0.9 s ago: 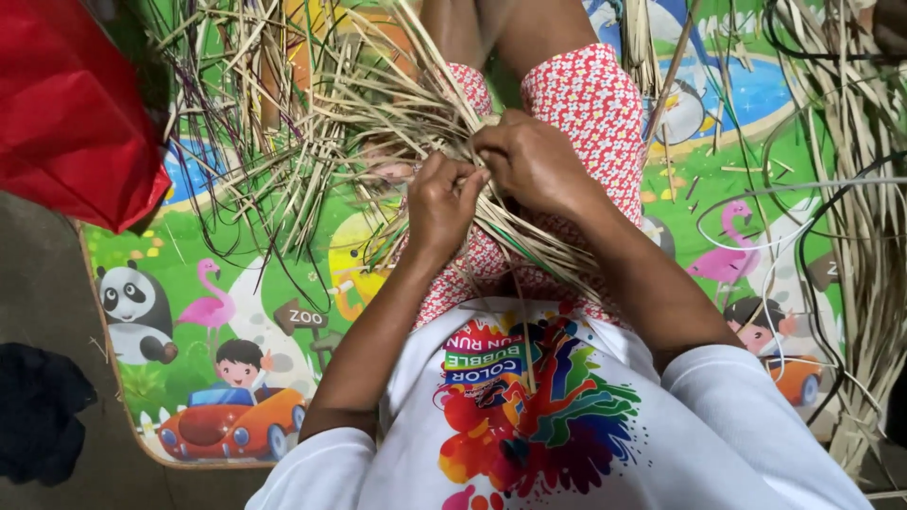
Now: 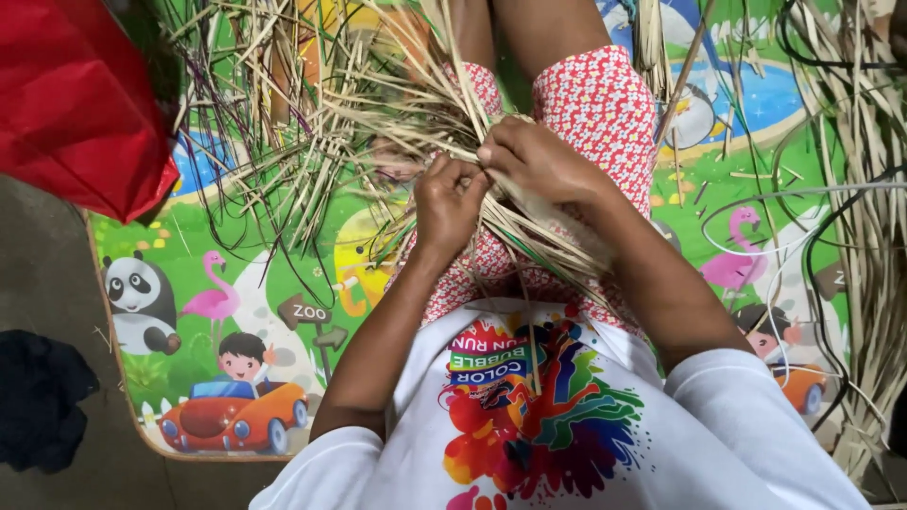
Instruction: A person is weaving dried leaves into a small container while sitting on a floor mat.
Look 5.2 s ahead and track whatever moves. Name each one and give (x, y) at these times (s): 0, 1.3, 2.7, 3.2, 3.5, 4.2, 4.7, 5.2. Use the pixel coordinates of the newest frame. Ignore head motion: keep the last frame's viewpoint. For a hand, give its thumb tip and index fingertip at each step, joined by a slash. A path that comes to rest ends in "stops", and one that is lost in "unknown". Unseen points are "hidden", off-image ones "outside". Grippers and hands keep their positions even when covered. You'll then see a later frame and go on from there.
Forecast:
left hand: (484, 175)/(481, 178) (460, 178)/(468, 176) (476, 176)/(475, 172) (464, 167)/(471, 167) (467, 172)/(475, 172) (468, 165)/(470, 166) (474, 167)/(460, 187) (464, 166)/(464, 180)
right hand: (484, 155)/(494, 161) (471, 195)/(485, 193) (464, 163)/(470, 156) (480, 171)/(489, 161) (475, 174)/(479, 173) (491, 206)/(493, 197) (507, 109)/(487, 127) (478, 162)/(483, 161)

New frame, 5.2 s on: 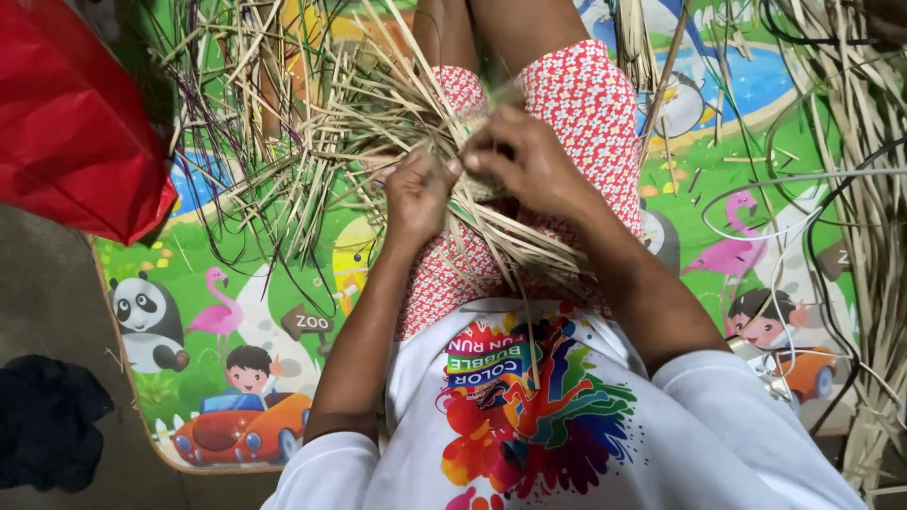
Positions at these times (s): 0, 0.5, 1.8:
left hand: (454, 168)/(455, 183) (478, 181)/(461, 178) (470, 177)/(468, 178)
right hand: (466, 164)/(470, 163) (478, 215)/(476, 213) (484, 155)/(482, 159)

